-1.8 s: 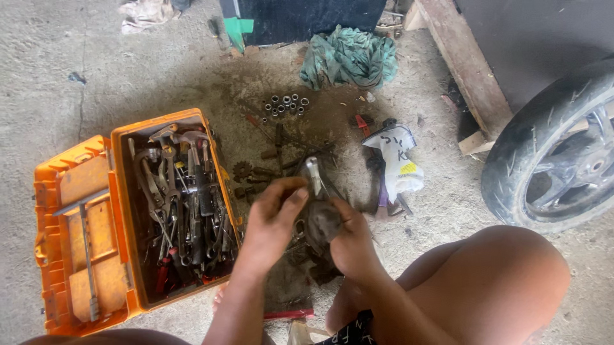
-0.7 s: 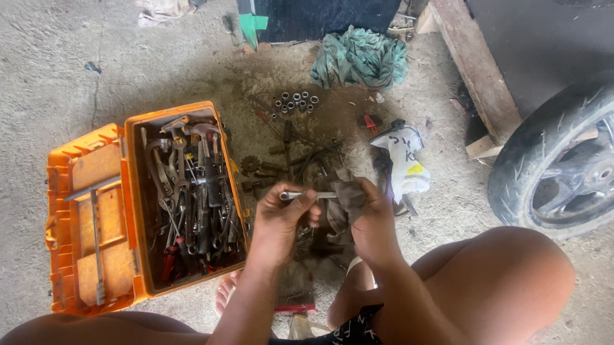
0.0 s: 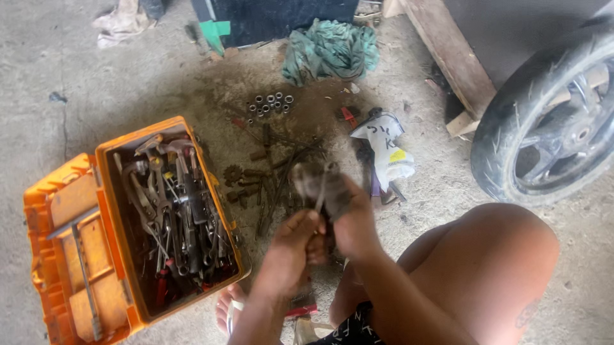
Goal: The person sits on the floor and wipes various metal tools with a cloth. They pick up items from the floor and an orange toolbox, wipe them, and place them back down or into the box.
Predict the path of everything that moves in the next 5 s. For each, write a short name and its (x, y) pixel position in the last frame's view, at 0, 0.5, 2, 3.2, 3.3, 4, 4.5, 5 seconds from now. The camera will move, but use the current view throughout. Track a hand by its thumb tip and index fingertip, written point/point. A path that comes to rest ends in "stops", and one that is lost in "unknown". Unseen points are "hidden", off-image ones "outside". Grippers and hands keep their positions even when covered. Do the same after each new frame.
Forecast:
brown-grey cloth rag: (324, 190) (333, 186) (286, 239) (342, 192) (348, 184) (400, 164) (406, 157) (422, 146)
small silver combination wrench: (320, 196) (328, 201) (265, 197) hidden hidden hidden hidden hidden
left hand: (315, 214)/(321, 231) (327, 222)/(331, 239) (262, 189)/(275, 192) (212, 210)/(213, 196) (251, 212)/(252, 217) (296, 230)/(292, 222) (321, 214)/(314, 213) (344, 213)/(350, 200)
right hand: (328, 186)/(316, 195) (337, 178)/(330, 178) (277, 233)/(279, 236) (349, 199)/(340, 183) (350, 199)/(345, 181) (446, 151)/(407, 142) (443, 149)/(418, 141) (452, 138)/(429, 134)

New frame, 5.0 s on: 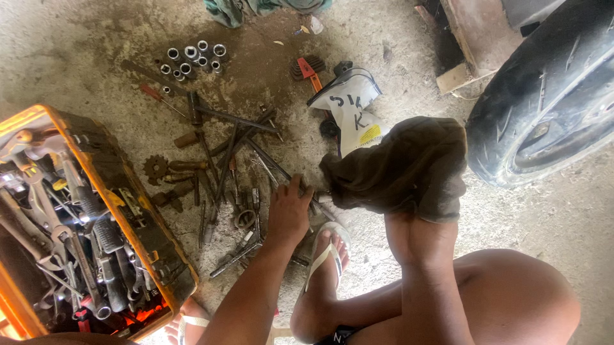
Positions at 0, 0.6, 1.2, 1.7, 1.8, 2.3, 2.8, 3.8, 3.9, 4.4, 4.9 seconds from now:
brown-grey cloth rag: (403, 170) (404, 162) (353, 175) (333, 177) (331, 177) (242, 253) (245, 277) (250, 260) (237, 264) (226, 278) (260, 248)
screwdriver with pale handle: hidden hidden hidden hidden (171, 196) (207, 202) (202, 224) (183, 229) (198, 230) (186, 239) (219, 256)
long dark T-handle wrench: (286, 179) (268, 206) (261, 207) (261, 207) (261, 207) hidden hidden hidden hidden hidden hidden
left hand: (304, 205)/(311, 186) (277, 202)/(282, 201) (211, 207)/(190, 199) (185, 210)/(173, 196) (189, 205)/(179, 195) (231, 224)/(233, 210) (222, 229)/(233, 235) (204, 251)/(222, 248) (215, 253)/(230, 248) (202, 247)/(214, 246) (224, 252)/(228, 244)
right hand: (453, 170)/(415, 143) (457, 169)/(422, 137) (401, 175)/(367, 150) (338, 190)/(351, 162) (351, 181)/(345, 162) (238, 247)/(242, 235) (234, 278)/(236, 270) (247, 266)/(242, 257) (235, 269)/(239, 262) (218, 283)/(230, 282) (253, 264)/(252, 245)

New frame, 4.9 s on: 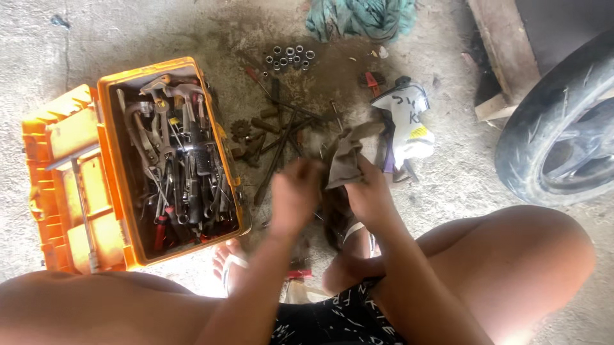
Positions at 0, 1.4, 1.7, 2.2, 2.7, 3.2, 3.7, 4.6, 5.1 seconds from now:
brown-grey cloth rag: (345, 163) (341, 160) (339, 158) (332, 161) (328, 165) (334, 166) (340, 160) (353, 146) (323, 153)
screwdriver with pale handle: (309, 171) (289, 177) hidden hidden hidden hidden hidden hidden hidden
left hand: (316, 166)/(316, 165) (338, 186)/(345, 184) (336, 187)/(340, 187) (323, 180)/(332, 181) (327, 187)/(341, 187) (333, 192)/(342, 189) (337, 188)/(344, 197) (222, 173)/(226, 174) (194, 237)/(196, 234)
right hand: (340, 171)/(338, 163) (347, 168)/(339, 149) (336, 165)/(346, 147) (332, 172)/(333, 161) (334, 174)/(328, 167) (338, 167)/(338, 157) (349, 163)/(341, 153) (363, 134)/(352, 128) (332, 138)/(325, 131)

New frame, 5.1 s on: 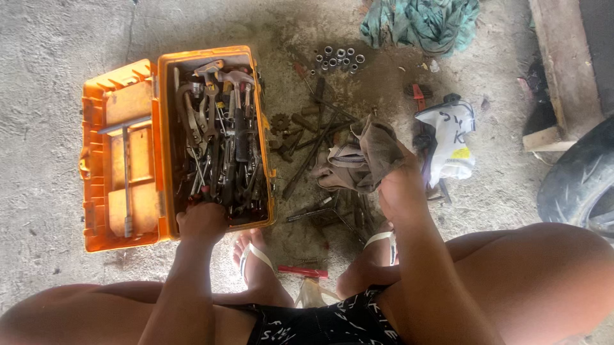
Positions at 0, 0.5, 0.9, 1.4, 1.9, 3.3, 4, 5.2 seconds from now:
brown-grey cloth rag: (363, 158) (386, 158) (417, 158) (413, 167) (392, 174) (367, 178) (421, 153) (372, 173)
small thin dark metal tool: hidden hidden hidden (319, 218) (318, 199) (349, 183) (356, 196) (362, 184)
left hand: (220, 219)/(223, 217) (299, 213)/(298, 210) (306, 214)/(304, 209) (319, 228)/(317, 225) (330, 195)/(328, 201) (356, 191)/(353, 186) (370, 199)/(364, 201) (358, 188)/(360, 180)
right hand: (376, 145)/(368, 136) (411, 147)/(403, 136) (428, 150)/(416, 146) (421, 167)/(416, 153) (407, 173)/(397, 169) (375, 184)/(367, 173) (435, 152)/(420, 148) (367, 179)/(359, 173)

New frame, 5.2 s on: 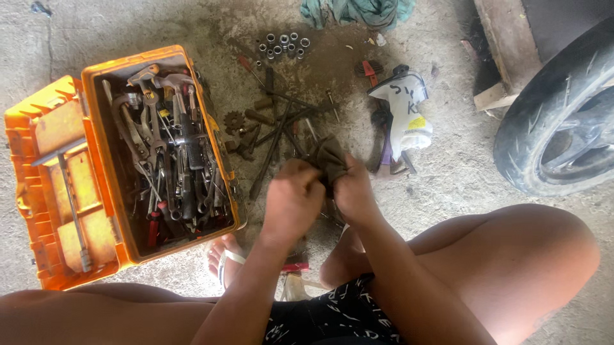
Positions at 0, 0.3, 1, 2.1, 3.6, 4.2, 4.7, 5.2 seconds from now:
brown-grey cloth rag: (329, 161) (320, 183) (339, 162) (320, 157) (303, 176) (310, 181) (307, 174) (296, 198)
small thin dark metal tool: (319, 174) (309, 171) (298, 172) hidden hidden hidden hidden hidden
small metal bit: hidden hidden hidden hidden (287, 173) (298, 166) (295, 159) (273, 148)
left hand: (315, 179)/(316, 171) (298, 168)/(299, 158) (283, 174)/(284, 180) (276, 213)/(276, 210) (293, 173)/(292, 173) (299, 160)/(296, 165) (296, 155)/(292, 162) (273, 141)/(278, 148)
right hand: (324, 168)/(316, 163) (314, 179)/(310, 166) (344, 143)/(339, 132) (324, 147)/(321, 133) (313, 194)/(309, 177) (315, 200)/(313, 184) (318, 198)/(315, 177) (299, 200)/(293, 181)

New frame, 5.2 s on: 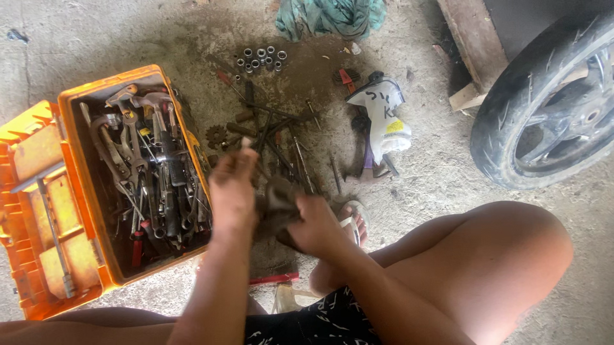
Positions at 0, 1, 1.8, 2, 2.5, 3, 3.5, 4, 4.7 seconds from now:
brown-grey cloth rag: (276, 206) (308, 167) (311, 167) (317, 165) (317, 167) (326, 161) (321, 174) (318, 175) (359, 153)
small metal bit: (251, 158) (293, 179) (295, 175) (301, 173) (299, 173) (296, 168) (303, 174) (282, 169) (260, 173)
left hand: (250, 151)/(257, 158) (294, 185)/(300, 182) (294, 184)/(295, 177) (298, 182)/(299, 176) (295, 176)/(296, 169) (291, 176)/(293, 172) (296, 180)/(302, 174) (277, 177)/(280, 171) (264, 174)/(271, 172)
right hand: (279, 207)/(272, 189) (311, 177)/(307, 159) (308, 175)/(300, 165) (315, 171)/(308, 163) (310, 175)/(307, 168) (319, 171)/(317, 170) (311, 181)/(312, 178) (313, 180)/(313, 189) (383, 140)/(369, 133)

